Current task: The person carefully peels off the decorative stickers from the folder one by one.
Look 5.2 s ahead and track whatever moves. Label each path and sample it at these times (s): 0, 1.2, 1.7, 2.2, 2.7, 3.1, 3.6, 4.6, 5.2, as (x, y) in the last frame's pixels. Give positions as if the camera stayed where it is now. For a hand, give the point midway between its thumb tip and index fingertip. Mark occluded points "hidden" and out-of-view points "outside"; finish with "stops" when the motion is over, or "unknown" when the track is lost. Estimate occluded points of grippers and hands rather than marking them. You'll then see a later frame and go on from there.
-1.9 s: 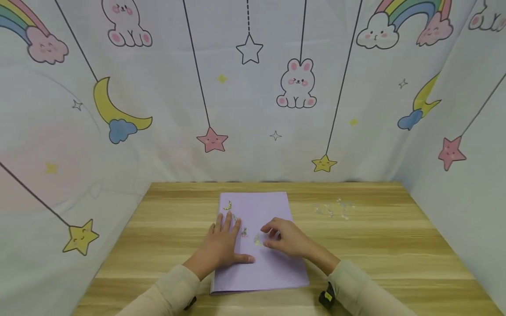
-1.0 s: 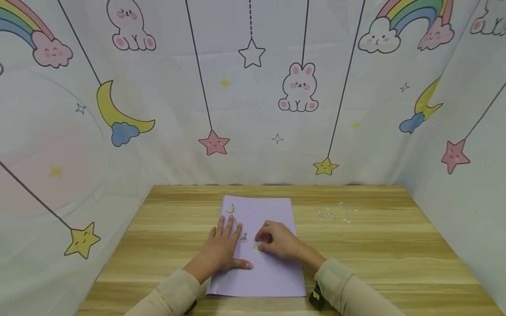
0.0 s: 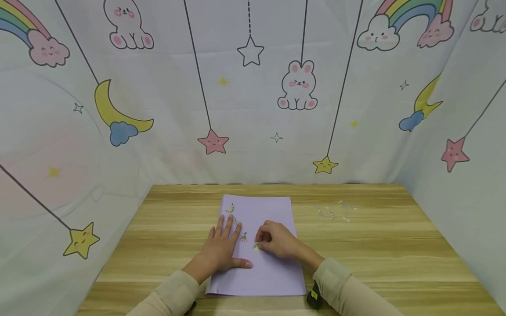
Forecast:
pale yellow-green sticker: (257, 247) (257, 246) (259, 246) (257, 243) (259, 242) (261, 243) (266, 236) (296, 215) (316, 205)
right hand: (254, 242) (254, 241) (254, 241) (255, 239) (258, 238) (260, 239) (265, 233) (292, 214) (316, 205)

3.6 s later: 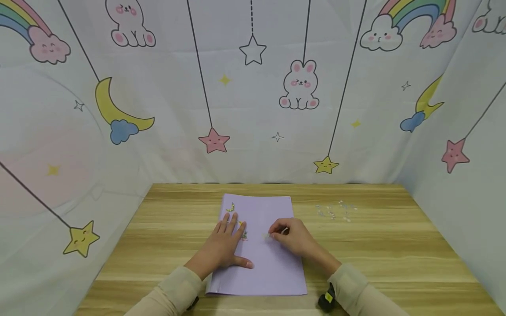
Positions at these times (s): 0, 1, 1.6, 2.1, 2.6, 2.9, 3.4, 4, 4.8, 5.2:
pale yellow-green sticker: (267, 236) (297, 215) (317, 205) (341, 203) (358, 208) (358, 213) (358, 217) stops
right hand: (266, 233) (293, 214) (316, 205) (339, 202) (356, 208) (356, 214) (354, 217) (355, 217) (357, 210) (345, 206)

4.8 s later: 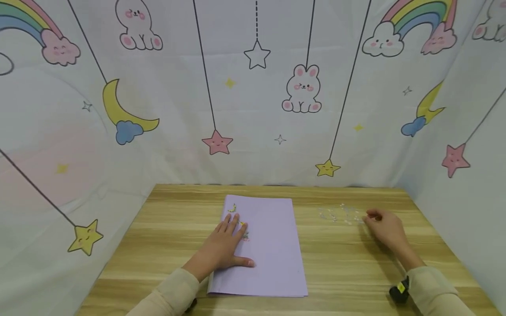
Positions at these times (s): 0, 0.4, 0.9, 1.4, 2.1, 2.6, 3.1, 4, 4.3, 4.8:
right hand: (358, 213) (346, 208) (312, 213) (286, 221) (252, 230) (243, 231) (241, 233) (243, 236) (244, 235) (246, 231)

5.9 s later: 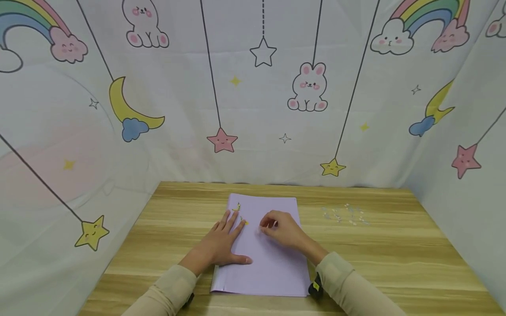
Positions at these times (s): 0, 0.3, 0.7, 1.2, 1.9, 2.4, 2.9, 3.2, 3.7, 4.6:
pink and green sticker: (259, 230) (265, 225) (279, 219) (301, 210) (324, 216) (330, 226) stops
right hand: (258, 226) (262, 223) (275, 218) (297, 209) (321, 213) (327, 223) (326, 225) (326, 225) (327, 225) (330, 224)

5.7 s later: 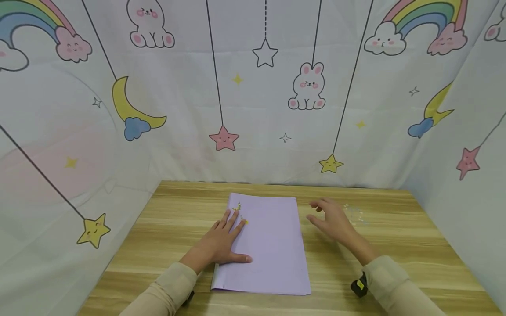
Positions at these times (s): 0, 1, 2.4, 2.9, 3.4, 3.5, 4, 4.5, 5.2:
right hand: (303, 209) (270, 211) (241, 222) (239, 222) (239, 221) (239, 220) (239, 221) (241, 221) (243, 220)

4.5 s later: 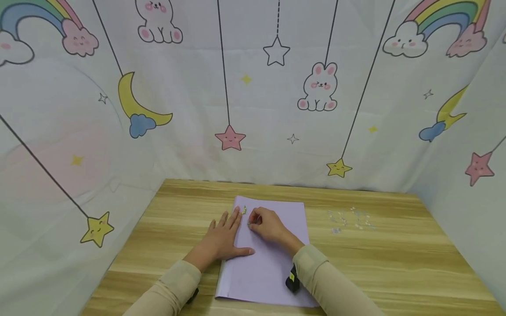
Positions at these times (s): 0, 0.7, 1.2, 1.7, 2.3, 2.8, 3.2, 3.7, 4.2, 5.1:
orange-yellow sticker: (251, 226) (253, 227) (256, 230) (271, 225) (283, 224) (290, 221) (302, 219) (316, 216) (333, 219) (347, 225)
right hand: (246, 222) (249, 222) (253, 222) (267, 218) (281, 217) (287, 218) (296, 216) (311, 215) (329, 216) (344, 225)

